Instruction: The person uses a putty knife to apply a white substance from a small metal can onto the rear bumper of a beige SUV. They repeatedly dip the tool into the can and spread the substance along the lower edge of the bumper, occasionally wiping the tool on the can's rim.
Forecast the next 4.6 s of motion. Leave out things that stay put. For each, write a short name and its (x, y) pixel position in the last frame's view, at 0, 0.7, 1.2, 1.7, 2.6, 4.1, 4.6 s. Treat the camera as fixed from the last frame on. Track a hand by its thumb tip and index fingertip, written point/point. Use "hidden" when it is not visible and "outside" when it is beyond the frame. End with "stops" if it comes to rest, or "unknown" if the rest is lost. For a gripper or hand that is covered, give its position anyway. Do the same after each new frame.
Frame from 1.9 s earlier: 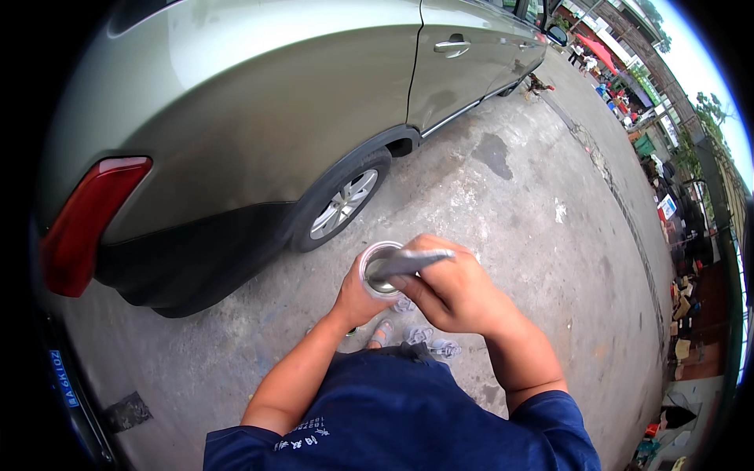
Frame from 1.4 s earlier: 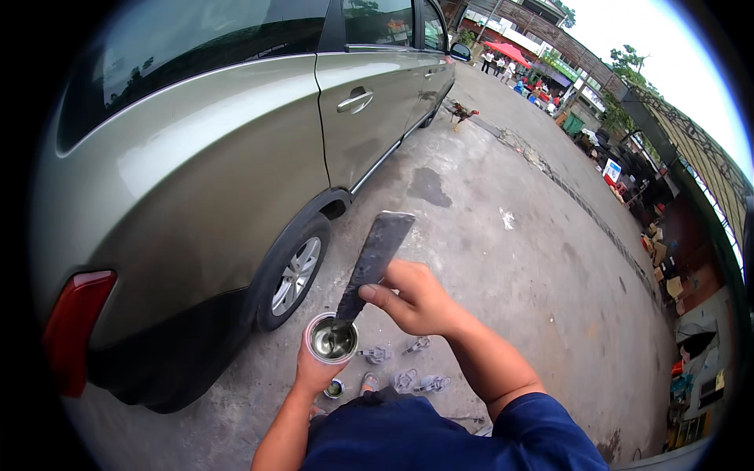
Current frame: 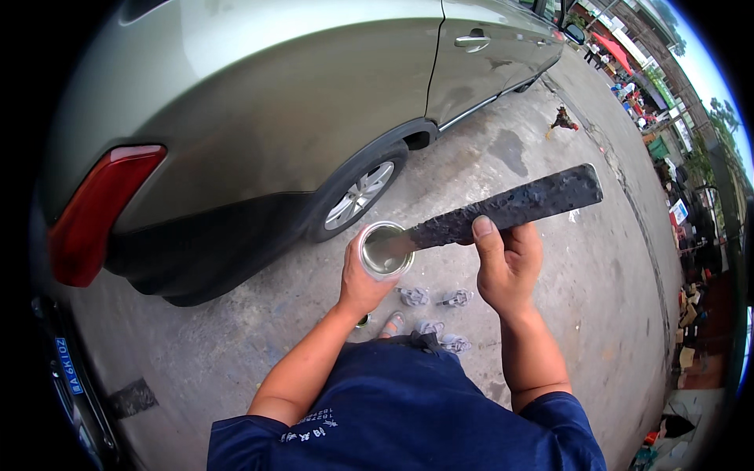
clear plastic paint cup: (385, 250) (396, 260) (403, 269) (395, 273) (400, 266) (381, 244) (396, 253)
long paint-crusted stirring stick: (489, 214) (482, 249) (467, 209) (491, 249) (460, 273) (493, 212) (454, 205)
left hand: (397, 267)/(371, 228) (407, 286)/(398, 239) (407, 297)/(406, 247) (400, 298)/(399, 250) (407, 295)/(407, 245) (395, 265)/(367, 222) (406, 277)/(391, 230)
right hand: (473, 225)/(476, 218) (453, 258)/(452, 248) (452, 236)/(450, 227) (470, 256)/(467, 243) (436, 271)/(438, 257) (470, 224)/(473, 219) (434, 238)/(439, 226)

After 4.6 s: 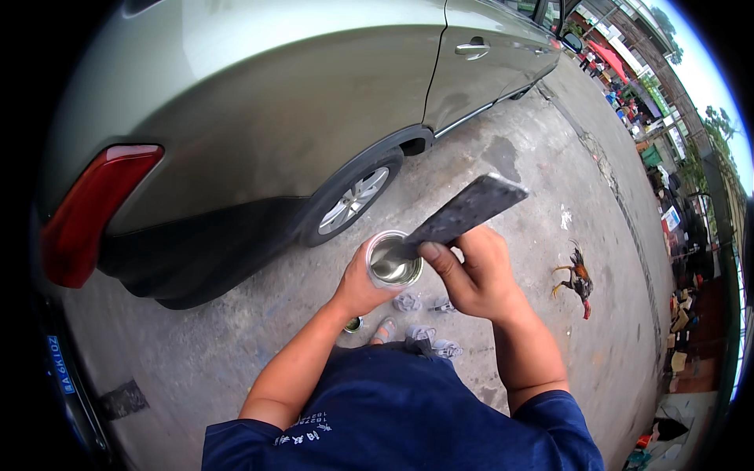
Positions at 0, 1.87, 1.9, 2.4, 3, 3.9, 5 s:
clear plastic paint cup: (394, 260) (386, 263) (386, 262) (397, 278) (389, 274) (351, 264) (346, 226)
long paint-crusted stirring stick: (457, 217) (494, 252) (495, 253) (497, 229) (500, 249) (438, 204) (433, 105)
left hand: (403, 285)/(389, 237) (395, 290)/(384, 242) (396, 290)/(384, 242) (403, 308)/(401, 257) (398, 301)/(391, 248) (363, 290)/(351, 240) (369, 242)/(332, 206)
right hand: (436, 249)/(441, 237) (487, 251)/(486, 243) (486, 249)/(485, 241) (479, 247)/(475, 235) (466, 267)/(466, 256) (429, 216)/(430, 207) (414, 132)/(404, 120)

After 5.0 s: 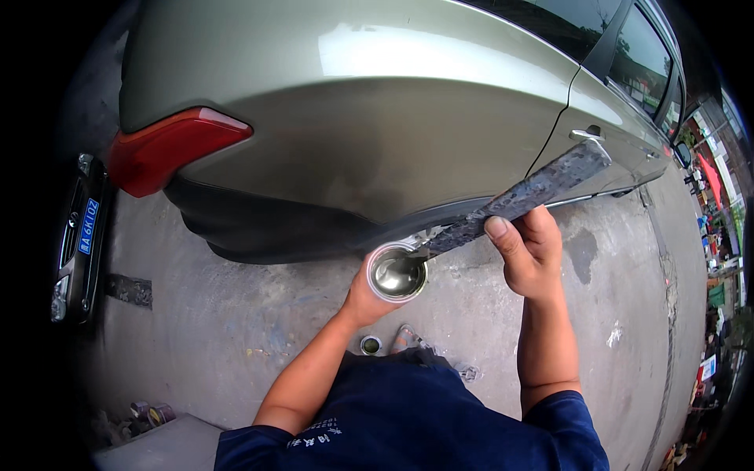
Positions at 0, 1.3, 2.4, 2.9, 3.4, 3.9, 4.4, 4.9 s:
clear plastic paint cup: (397, 272) (299, 152) (294, 137) (293, 139) (303, 158) (321, 182) (297, 209) (276, 216)
long paint-crusted stirring stick: (512, 203) (395, 94) (386, 92) (384, 91) (400, 86) (344, 69) (341, 119) (313, 136)
left hand: (411, 296)/(392, 248) (320, 164)/(279, 138) (315, 144)/(272, 125) (314, 146)/(272, 128) (324, 172)/(287, 144) (337, 203)/(306, 162) (321, 219)/(282, 197) (301, 219)/(260, 210)
right hand: (483, 224)/(480, 207) (462, 73)/(458, 75) (450, 91)/(443, 88) (450, 88)/(443, 85) (441, 62)/(437, 60) (338, 73)/(346, 77) (343, 112)/(342, 112) (322, 118)/(320, 117)

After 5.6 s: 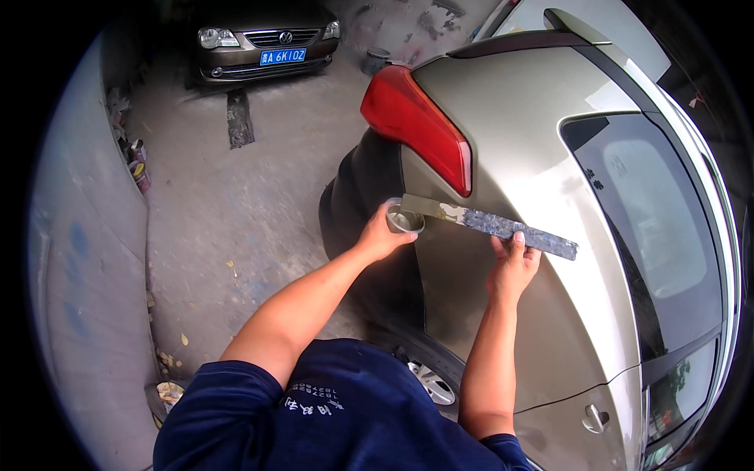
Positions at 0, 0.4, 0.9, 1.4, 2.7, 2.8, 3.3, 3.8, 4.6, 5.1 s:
clear plastic paint cup: (404, 219) (407, 219) (410, 219) (413, 219) (472, 226) (474, 224) (475, 222) (484, 254) (500, 285) (507, 264)
long paint-crusted stirring stick: (490, 224) (488, 223) (486, 229) (488, 236) (543, 263) (544, 262) (540, 264) (579, 268) (579, 308) (565, 325)
right hand: (520, 233)/(521, 230) (523, 235)/(523, 233) (524, 246)/(523, 241) (527, 255)/(528, 250) (584, 289)/(580, 292) (582, 291)/(578, 293) (575, 296)/(572, 295) (594, 268)/(594, 266) (599, 307)/(597, 308) (600, 344)/(596, 342)

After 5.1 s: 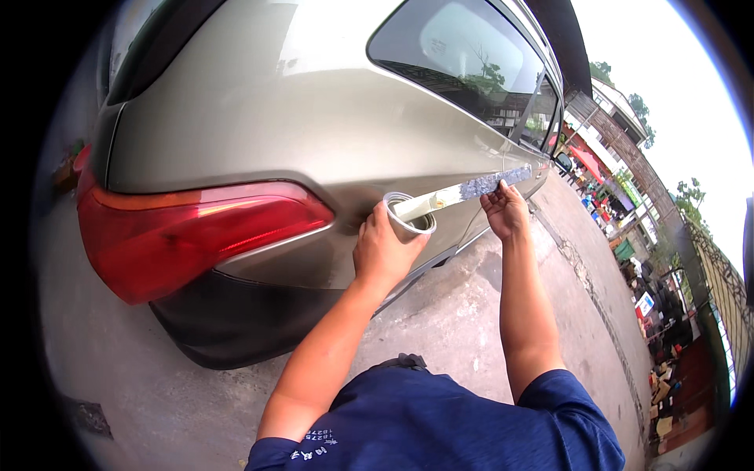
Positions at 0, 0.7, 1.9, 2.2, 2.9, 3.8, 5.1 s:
clear plastic paint cup: (410, 218) (417, 221) (449, 293) (416, 280) (352, 235) (361, 228) (444, 379)
long paint-crusted stirring stick: (465, 191) (472, 192) (523, 226) (487, 217) (424, 185) (434, 189) (431, 331)
left hand: (422, 233)/(389, 204) (430, 238)/(394, 204) (463, 306)/(440, 276) (429, 292)/(404, 268) (376, 244)/(326, 228) (384, 240)/(337, 220) (450, 392)/(443, 368)
right hand: (504, 180)/(500, 182) (508, 187)/(503, 188) (517, 242)/(518, 236) (487, 221)/(487, 224) (461, 173)/(456, 175) (473, 178)/(468, 181) (445, 423)/(445, 422)

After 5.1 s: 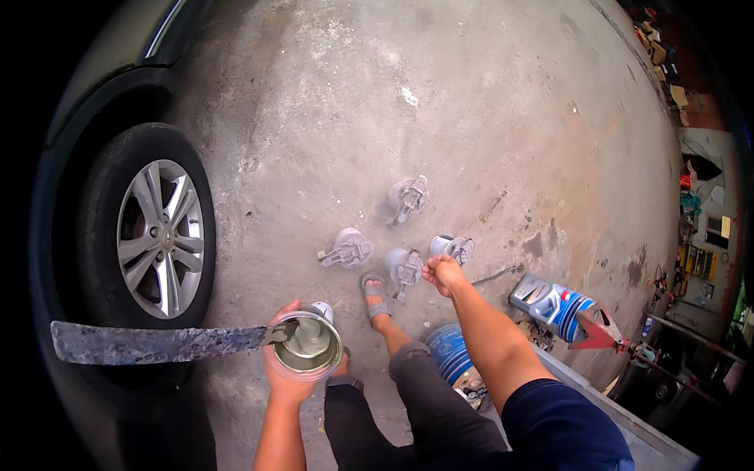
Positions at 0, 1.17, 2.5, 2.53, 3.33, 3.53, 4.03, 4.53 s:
clear plastic paint cup: (304, 345) (258, 406) outside outside hidden hidden outside outside
long paint-crusted stirring stick: (171, 344) (114, 368) hidden hidden hidden hidden hidden (139, 395)
paint can with gray pouring lid: (451, 248) (526, 327) hidden hidden hidden hidden hidden hidden
left hand: (341, 357)/(288, 308) (304, 416)/(213, 390) unknown
right hand: (424, 260)/(423, 258) (522, 290)/(542, 287) unknown

